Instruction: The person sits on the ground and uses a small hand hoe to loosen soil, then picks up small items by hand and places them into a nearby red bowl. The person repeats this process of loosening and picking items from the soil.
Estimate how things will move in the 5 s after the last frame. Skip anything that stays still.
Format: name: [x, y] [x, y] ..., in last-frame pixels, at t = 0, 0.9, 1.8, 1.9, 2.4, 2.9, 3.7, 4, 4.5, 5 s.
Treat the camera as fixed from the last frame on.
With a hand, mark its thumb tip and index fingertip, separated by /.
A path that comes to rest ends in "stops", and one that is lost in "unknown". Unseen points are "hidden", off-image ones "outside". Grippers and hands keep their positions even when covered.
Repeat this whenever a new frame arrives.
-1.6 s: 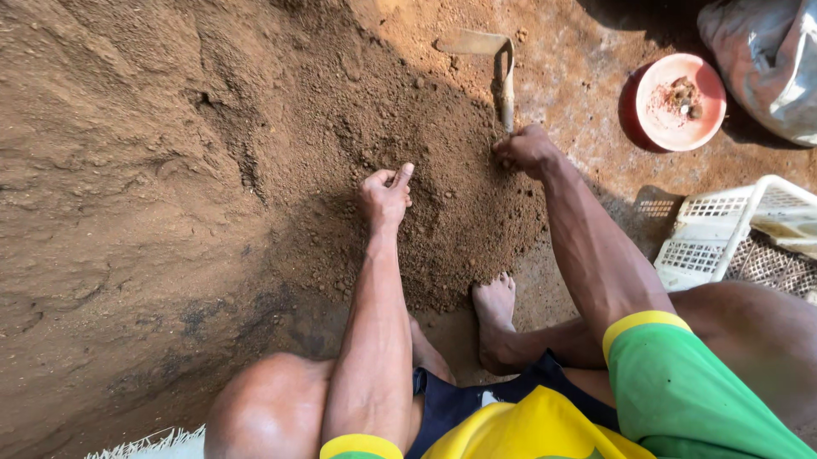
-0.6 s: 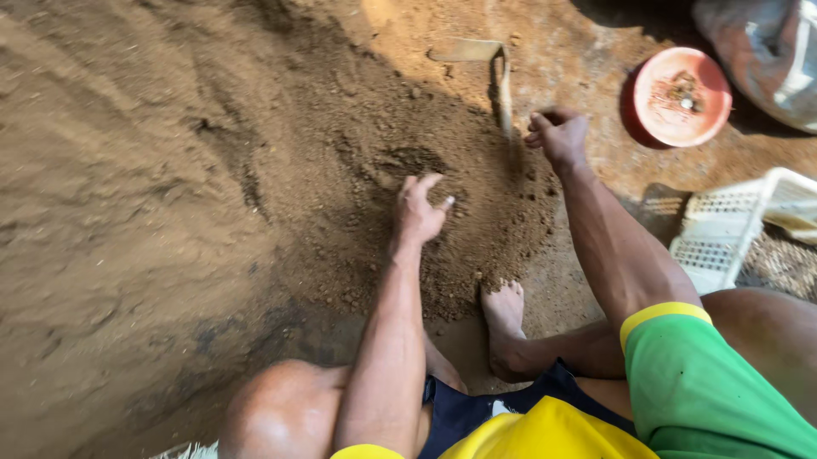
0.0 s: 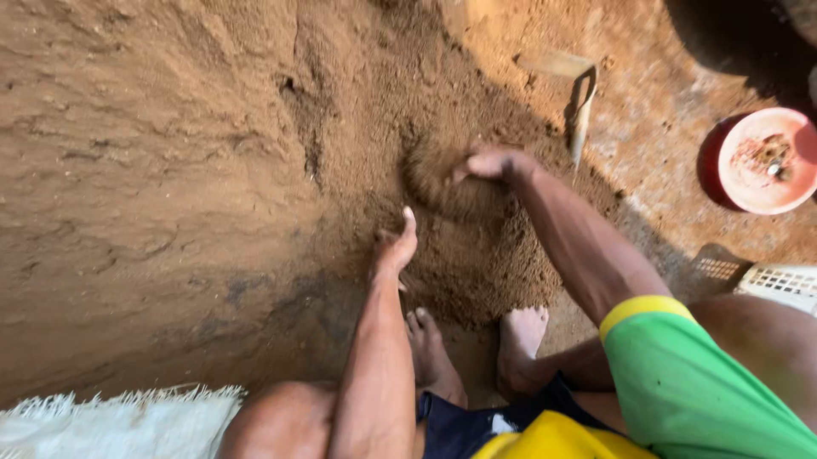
left hand: [406, 206]/[371, 226] [397, 207]/[396, 214] [398, 203]/[400, 212] [399, 203]/[401, 211] [400, 203]/[400, 213] [398, 204]/[403, 223] [398, 200]/[413, 213] [423, 193]/[420, 203] [447, 165]/[425, 115] [400, 137]/[402, 127]
right hand: [450, 172]/[444, 179] [495, 175]/[495, 180] [461, 107]/[455, 109] [467, 107]/[462, 112] [464, 115]/[453, 125] [678, 117]/[688, 114] [562, 119]/[554, 136] [484, 169]/[484, 165] [510, 149]/[502, 138] [500, 99]/[483, 103]

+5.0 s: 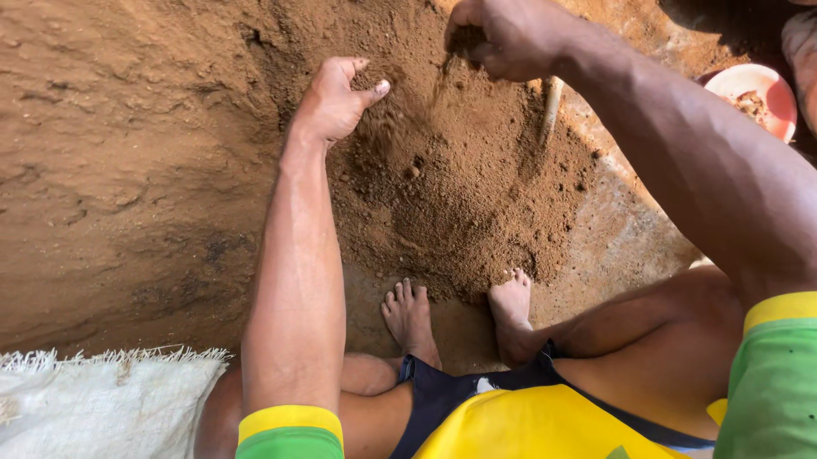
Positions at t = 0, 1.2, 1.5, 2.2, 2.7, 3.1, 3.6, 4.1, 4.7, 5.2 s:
left hand: [390, 80]/[393, 71] [436, 219]/[399, 214] [424, 200]/[396, 184] [405, 211]/[402, 202] [385, 192]/[390, 185] [382, 161]/[378, 161] [403, 142]/[397, 138] [387, 124]/[379, 137] [364, 143]/[358, 145] [364, 149]/[359, 150]
right hand: [484, 43]/[469, 49] [470, 94]/[468, 115] [486, 111]/[468, 108] [457, 105]/[478, 135] [467, 99]/[459, 104] [504, 110]/[496, 109] [619, 117]/[627, 126] [486, 153]/[481, 147] [421, 189]/[438, 200] [413, 212]/[420, 222]

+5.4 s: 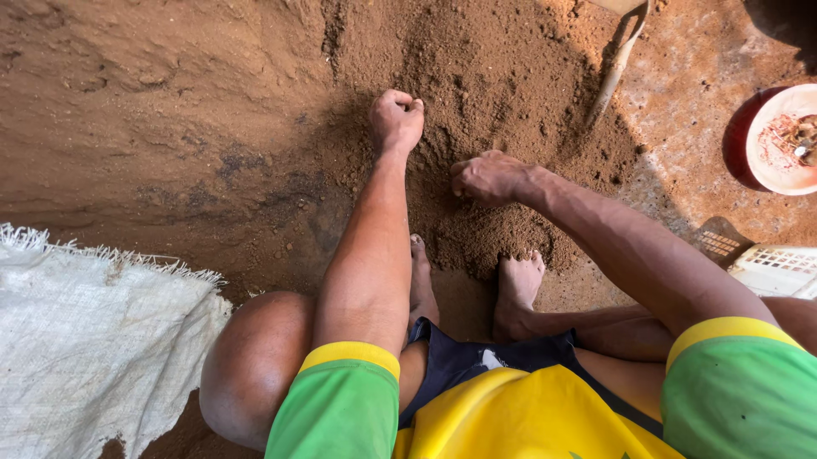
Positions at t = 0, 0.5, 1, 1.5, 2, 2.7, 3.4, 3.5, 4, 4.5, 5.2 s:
small hand hoe: [624, 51] [624, 51] [645, 90] [632, 62] [513, 123] [671, 49] [647, 108] stops
left hand: [420, 104]/[413, 104] [428, 97]/[403, 87] [492, 128]/[462, 98] [474, 97]/[452, 72] [504, 112]/[433, 94] [454, 96]/[455, 83] [460, 74]/[457, 64] [465, 70]/[463, 59] [474, 73]/[472, 63] [477, 75]/[474, 66] [493, 61]/[488, 58]
right hand: [466, 177]/[462, 194] [553, 134]/[551, 131] [616, 141]/[625, 153] [610, 88]/[604, 91] [531, 151]/[530, 138] [665, 78]/[690, 60] [561, 78]/[551, 79] [564, 80]/[550, 80] [610, 50]/[603, 60] [613, 77]/[608, 84] [564, 180]/[559, 186]

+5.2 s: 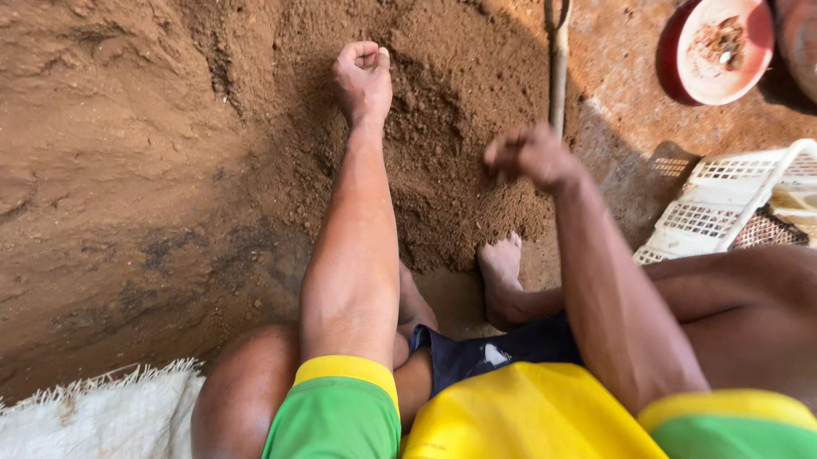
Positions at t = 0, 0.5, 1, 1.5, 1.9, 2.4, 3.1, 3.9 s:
left hand: [384, 53]/[377, 51] [397, 53]/[391, 50] [382, 52]/[377, 50] [370, 69]/[364, 65] [384, 67]/[380, 66] [365, 83]/[356, 78] [343, 82]/[338, 77] [345, 79]/[341, 76]
right hand: [497, 158]/[494, 165] [479, 240]/[477, 240] [473, 223]/[471, 223] [462, 204]/[459, 201] [558, 152]/[553, 149] [598, 10]/[606, 4] [347, 22]/[344, 28] outside

